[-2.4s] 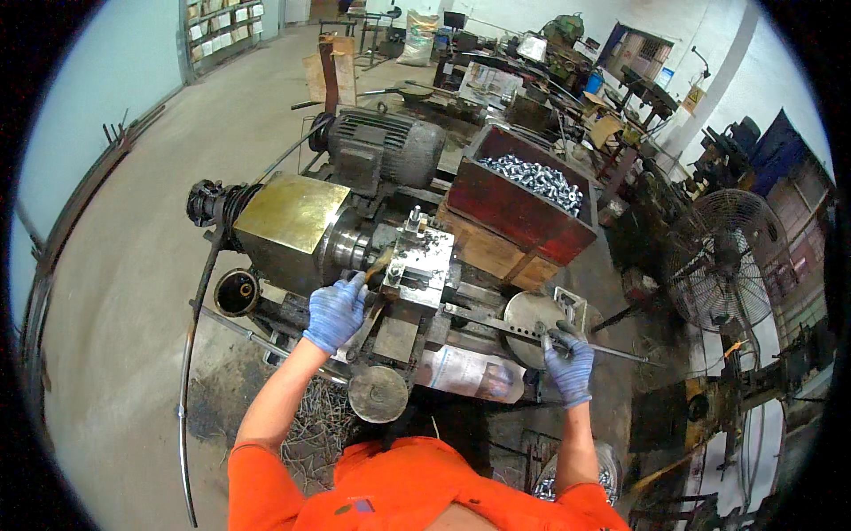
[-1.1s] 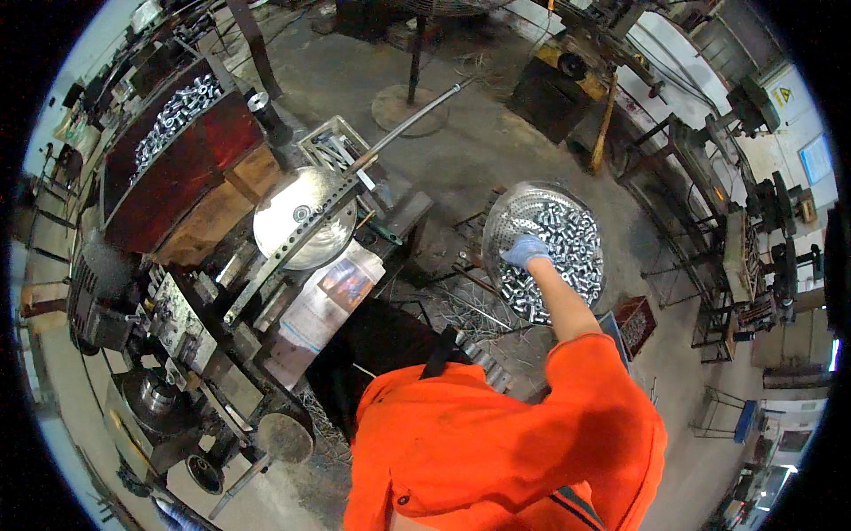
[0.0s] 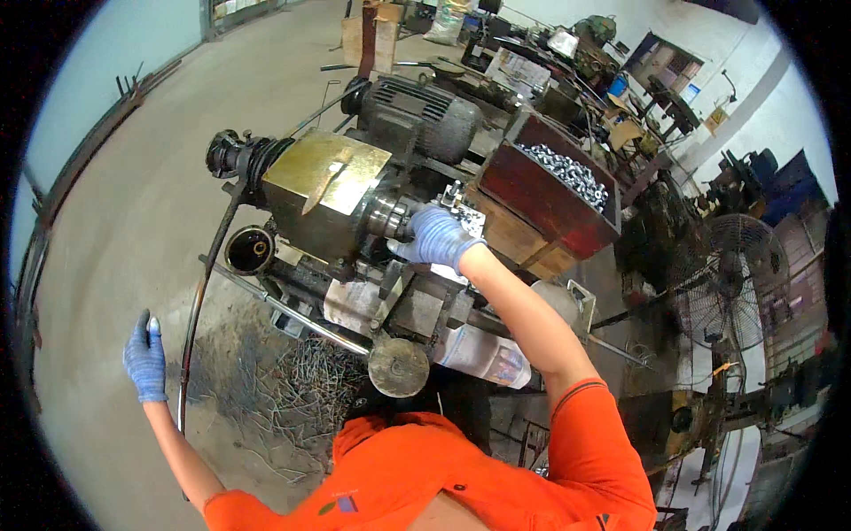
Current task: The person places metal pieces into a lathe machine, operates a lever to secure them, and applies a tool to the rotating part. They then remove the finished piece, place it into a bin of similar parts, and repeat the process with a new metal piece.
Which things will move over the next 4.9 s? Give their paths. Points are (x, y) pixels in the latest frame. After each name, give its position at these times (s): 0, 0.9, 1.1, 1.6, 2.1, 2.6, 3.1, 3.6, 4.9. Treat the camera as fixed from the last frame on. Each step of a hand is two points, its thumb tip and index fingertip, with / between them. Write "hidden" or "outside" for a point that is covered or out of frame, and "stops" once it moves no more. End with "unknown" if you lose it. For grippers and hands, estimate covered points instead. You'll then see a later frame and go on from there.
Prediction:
long curved clamping lever: (197, 308) (191, 322) (153, 291) (162, 307) stops
steel lever with round hub: (290, 312) (290, 312) (290, 312) (290, 312) (272, 311) (283, 312) (278, 309) (271, 305) (266, 307)
steel feed lever with disc: (612, 348) (612, 348) (612, 348) (612, 348) (597, 340) (605, 359) (582, 410) (581, 414) (569, 416)
small shiny metal piece: hidden (384, 210) (380, 210) (400, 227) stops
left hand: (152, 322)/(145, 312) (186, 356)/(177, 347) (137, 322)/(134, 315) (222, 310)/(215, 313) (249, 310)/(245, 308) (227, 274)/(231, 286) (239, 272)/(242, 282) (237, 270)/(239, 281) (237, 269)/(238, 274)
right hand: (393, 248)/(413, 232) (376, 213)/(397, 217) (376, 213)/(398, 216) (484, 233)/(492, 235) (596, 332)/(602, 335) (609, 367)/(615, 365) (591, 468)/(600, 472) (587, 473)/(597, 477) (582, 476)/(590, 480)

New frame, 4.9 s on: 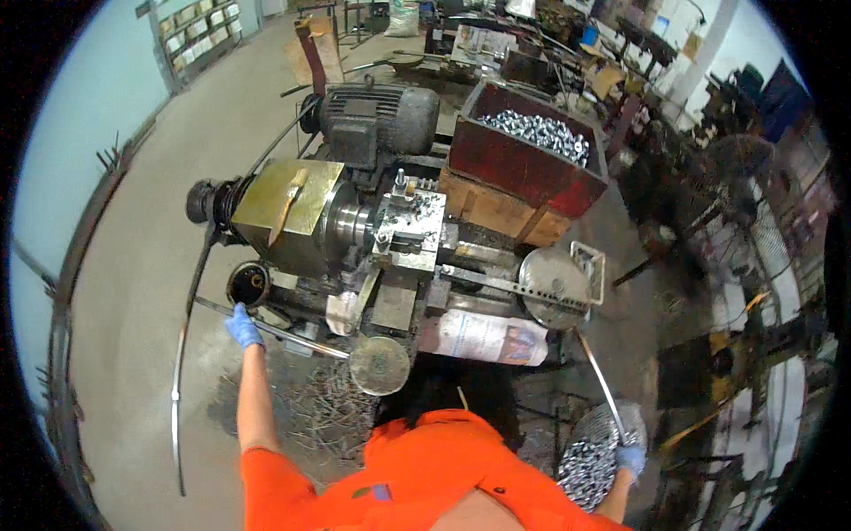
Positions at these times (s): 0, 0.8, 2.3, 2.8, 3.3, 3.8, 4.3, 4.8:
steel feed lever with disc: (602, 385) (600, 391) (598, 391) (606, 365) (627, 305) (634, 307) stops
left hand: (244, 301)/(247, 306) (243, 300)/(248, 305) (241, 302)/(247, 304) (240, 305)/(244, 312) (237, 315)/(247, 318) (309, 337)/(300, 341) (282, 342)/(273, 340) (204, 354)/(199, 367)
right hand: (623, 447)/(632, 450) (615, 454)/(626, 455) (611, 457)/(620, 459) (617, 394)/(632, 385) (611, 315)/(635, 303) (593, 359)/(601, 362) (526, 264)/(534, 260) (354, 248)/(378, 234)

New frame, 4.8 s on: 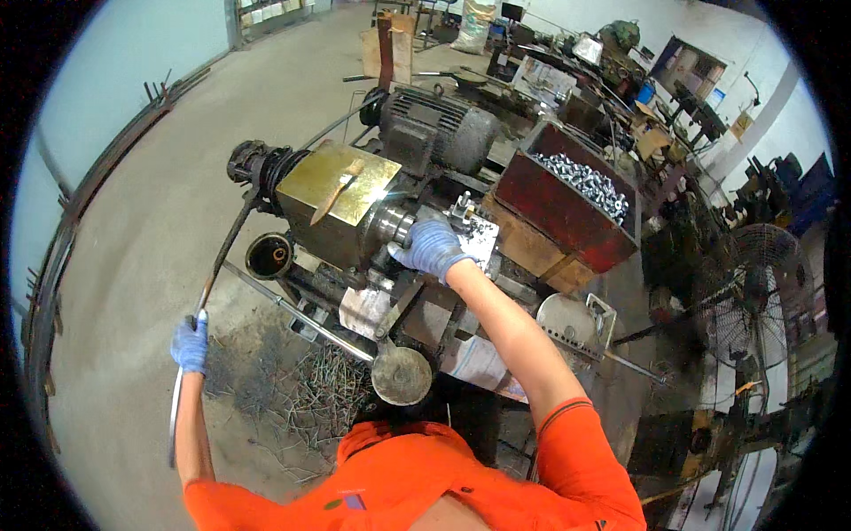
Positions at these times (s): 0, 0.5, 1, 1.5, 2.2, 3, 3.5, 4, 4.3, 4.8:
wooden-handled brush: (336, 191) (336, 191) (348, 192) (401, 272) (331, 174) (342, 189) stops
long curved clamping lever: (199, 308) (223, 298) (211, 326) (211, 326) (211, 326) (211, 326) (211, 326) (209, 325) (204, 326) (172, 286)
small shiny metal piece: (414, 232) (427, 235) (584, 316) (586, 384) hidden hidden hidden hidden hidden hidden
small shiny metal piece: hidden hidden hidden hidden hidden hidden (607, 352) (420, 230) (408, 209) (403, 217)
left hand: (208, 313)/(197, 324) (242, 289)/(222, 276) (347, 218)/(342, 200) (394, 278)/(393, 269) (312, 200)/(310, 185) (242, 223)/(241, 210) (196, 274)/(195, 269) (194, 342)/(190, 336) (198, 345)/(195, 340) (159, 311)/(158, 305)
right hand: (394, 250)/(419, 242) (422, 232)/(449, 234) (570, 314)/(582, 304) (574, 377)/(582, 372) (622, 451)/(617, 462) (569, 482)/(579, 490) (607, 360)/(601, 355) (398, 244)/(416, 237) (400, 219)/(417, 222) (394, 218)/(414, 224)

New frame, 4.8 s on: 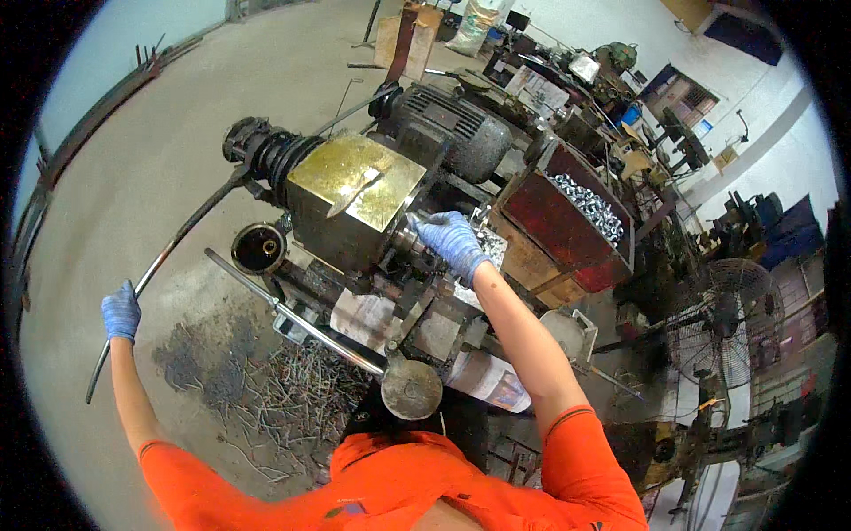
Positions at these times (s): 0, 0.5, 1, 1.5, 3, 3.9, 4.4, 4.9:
long curved clamping lever: (149, 272) (168, 290) stops
steel lever with round hub: (293, 316) (293, 316) (290, 311) (291, 312) (284, 306) (438, 347) (438, 347) (279, 308)
steel feed lever with disc: (612, 380) (612, 380) (607, 385) (592, 419) (568, 445) (560, 447) stops
small shiny metal piece: (414, 220) (430, 244) stops
left hand: (131, 298)/(130, 291) (278, 318)/(269, 316) (255, 305)/(249, 302) (239, 258)/(240, 274) (247, 258)/(247, 265) (563, 436)/(599, 408) (446, 388)/(472, 366) (250, 286)/(248, 309)
right hand: (407, 221)/(423, 229) (550, 279)/(552, 278) (605, 383)/(618, 376) (588, 427)/(599, 428) (568, 500)/(575, 505) (561, 507)/(566, 513) stops

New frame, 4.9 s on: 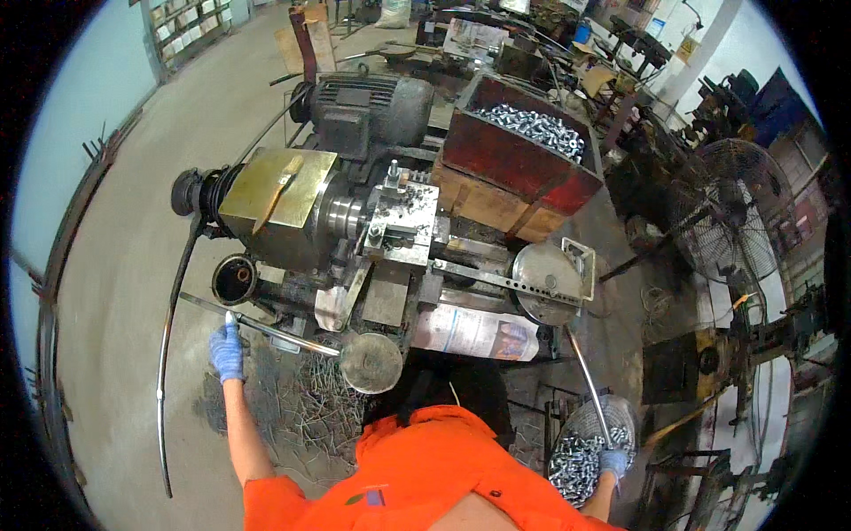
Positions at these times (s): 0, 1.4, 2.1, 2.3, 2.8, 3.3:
steel feed lever with disc: (592, 389) (617, 297) (623, 291) stops
left hand: (231, 316)/(239, 337) (247, 308)/(256, 321) (288, 337)/(279, 340) (289, 339)/(281, 338) (254, 350)/(249, 351) (155, 350)/(156, 360)
right hand: (608, 451)/(615, 453) (608, 301)/(625, 294) (514, 318)/(520, 315) (422, 301)/(430, 300) (408, 276)/(412, 281) (357, 236)/(377, 220)

